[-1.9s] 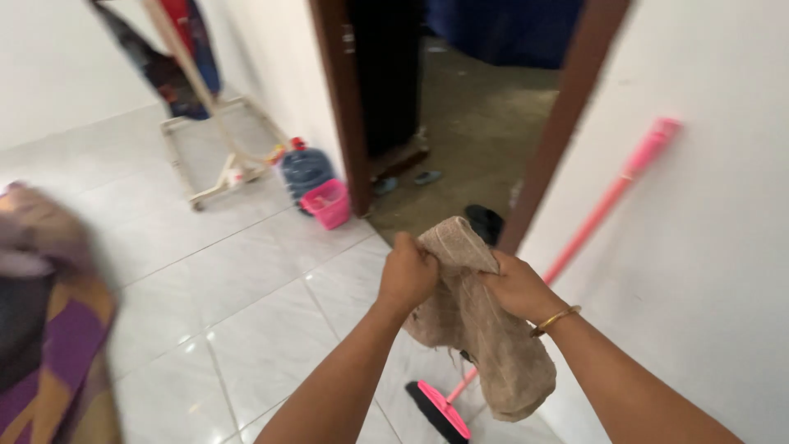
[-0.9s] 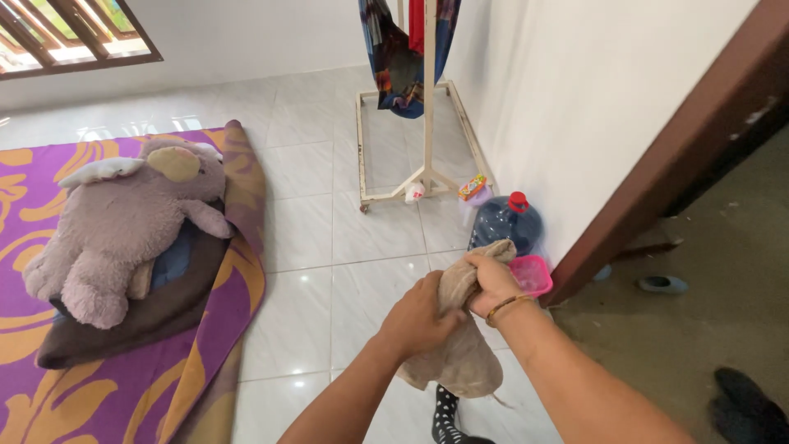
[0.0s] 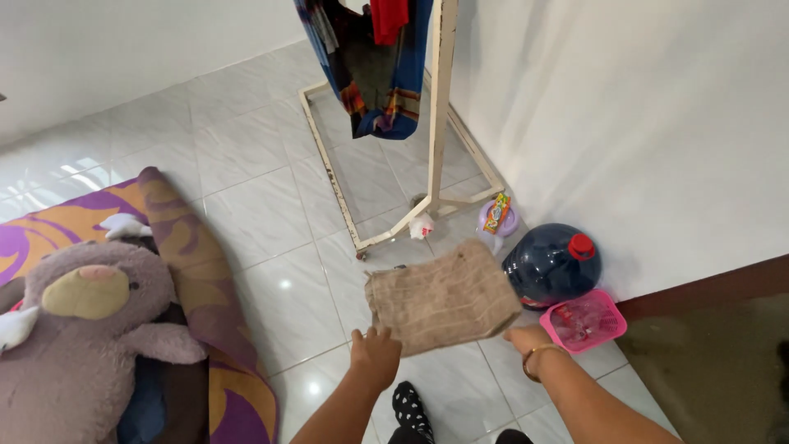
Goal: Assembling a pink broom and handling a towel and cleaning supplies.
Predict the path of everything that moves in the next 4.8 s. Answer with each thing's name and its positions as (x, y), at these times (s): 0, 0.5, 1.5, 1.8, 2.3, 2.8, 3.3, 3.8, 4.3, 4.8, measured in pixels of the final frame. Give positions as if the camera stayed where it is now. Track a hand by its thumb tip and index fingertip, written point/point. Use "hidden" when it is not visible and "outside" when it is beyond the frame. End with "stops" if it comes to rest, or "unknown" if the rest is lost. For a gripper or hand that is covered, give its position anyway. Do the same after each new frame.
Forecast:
beige towel: (440, 300) (437, 321) stops
left hand: (388, 353)/(393, 346) (354, 258)/(354, 254) (509, 135)/(520, 134) (575, 150)/(585, 154) (634, 178)/(645, 181) (679, 237)/(691, 240) (697, 304)/(707, 305) (751, 350)/(757, 353) (787, 420)/outside outside
right hand: (504, 328)/(511, 327) (472, 232)/(477, 238) (572, 137)/(574, 147) (634, 178)/(633, 188) (690, 212)/(693, 225) (728, 282)/(733, 298) (762, 431)/outside outside outside outside

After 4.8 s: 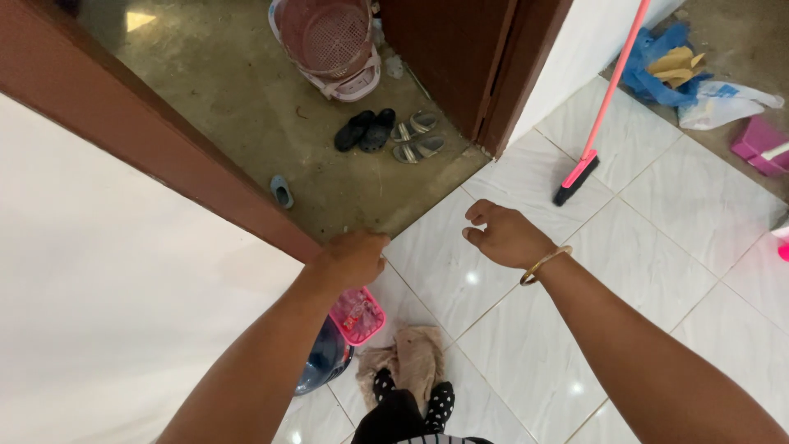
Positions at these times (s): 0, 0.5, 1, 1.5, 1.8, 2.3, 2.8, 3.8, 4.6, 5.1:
left hand: (381, 265)/(380, 250) (331, 209)/(326, 198) (323, 136)/(314, 126) (341, 130)/(332, 121) (347, 138)/(338, 132) (381, 115)/(370, 108) (385, 116)/(376, 113) (472, 18)/(459, 12) (323, 113)/(303, 94) (294, 158)/(259, 136)
right hand: (467, 231)/(472, 217) (399, 156)/(399, 145) (402, 100)/(400, 91) (408, 79)/(402, 73) (407, 82)/(399, 76) (439, 78)/(433, 73) (433, 62)/(425, 59) outside (393, 24)/(374, 5) (337, 73)/(309, 54)

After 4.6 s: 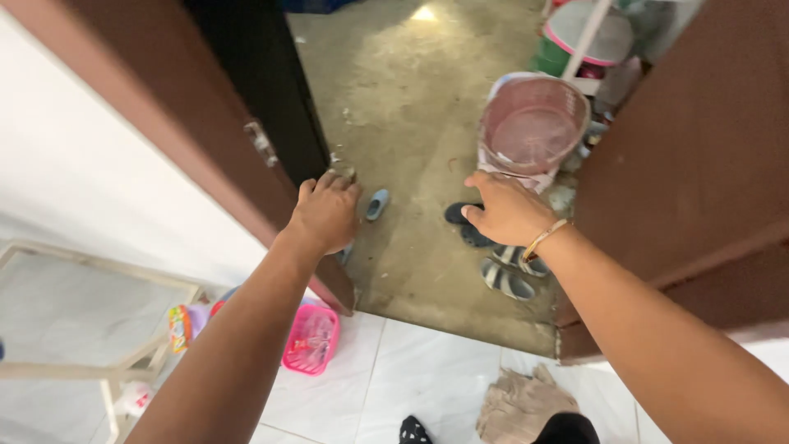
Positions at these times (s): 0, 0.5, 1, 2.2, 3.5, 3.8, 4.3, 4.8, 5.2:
left hand: (353, 220)/(358, 193) (292, 233)/(289, 197) (281, 239)/(279, 202) (237, 191)/(230, 143) (358, 254)/(361, 207) (414, 265)/(423, 217) (434, 322)/(445, 273) (510, 373)/(532, 333) outside
right hand: (467, 210)/(473, 181) (377, 207)/(378, 175) (384, 216)/(385, 185) (376, 226)/(370, 201) (465, 249)/(460, 215) (548, 262)/(544, 226) (565, 327)/(561, 295) (636, 414)/(646, 376) outside

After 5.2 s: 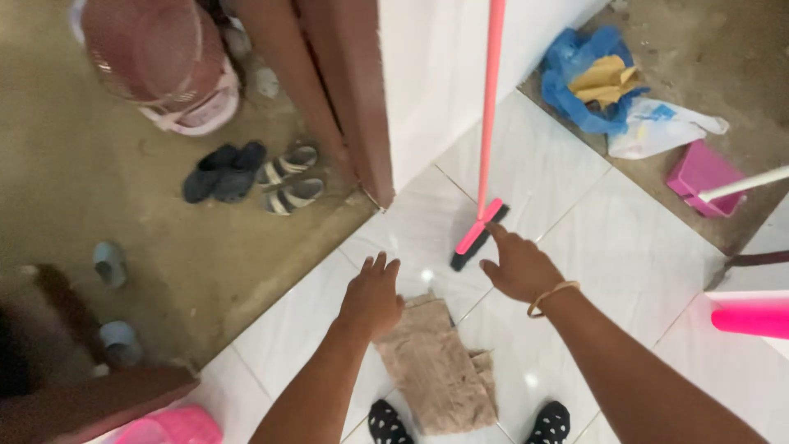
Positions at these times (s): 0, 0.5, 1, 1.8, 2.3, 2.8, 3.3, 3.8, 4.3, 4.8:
beige towel: (438, 368) (428, 357) (518, 314) outside outside outside outside outside outside outside
left hand: (397, 298)/(392, 260) (413, 364)/(390, 359) (535, 322)/(519, 303) outside outside outside outside outside outside outside
right hand: (483, 263)/(488, 221) (472, 340)/(478, 319) (550, 331)/(555, 318) outside outside outside outside outside outside outside

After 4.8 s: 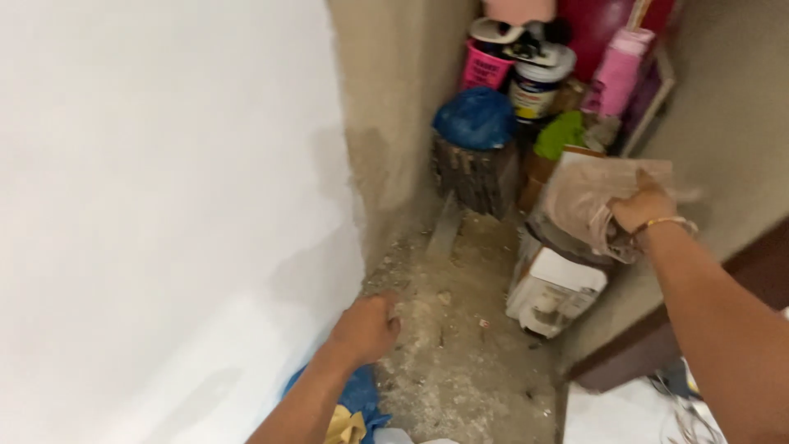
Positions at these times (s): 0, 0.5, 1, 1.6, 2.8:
left hand: (395, 321)/(396, 302) outside unknown
right hand: (608, 203)/(636, 173) (102, 367)/(120, 343) unknown

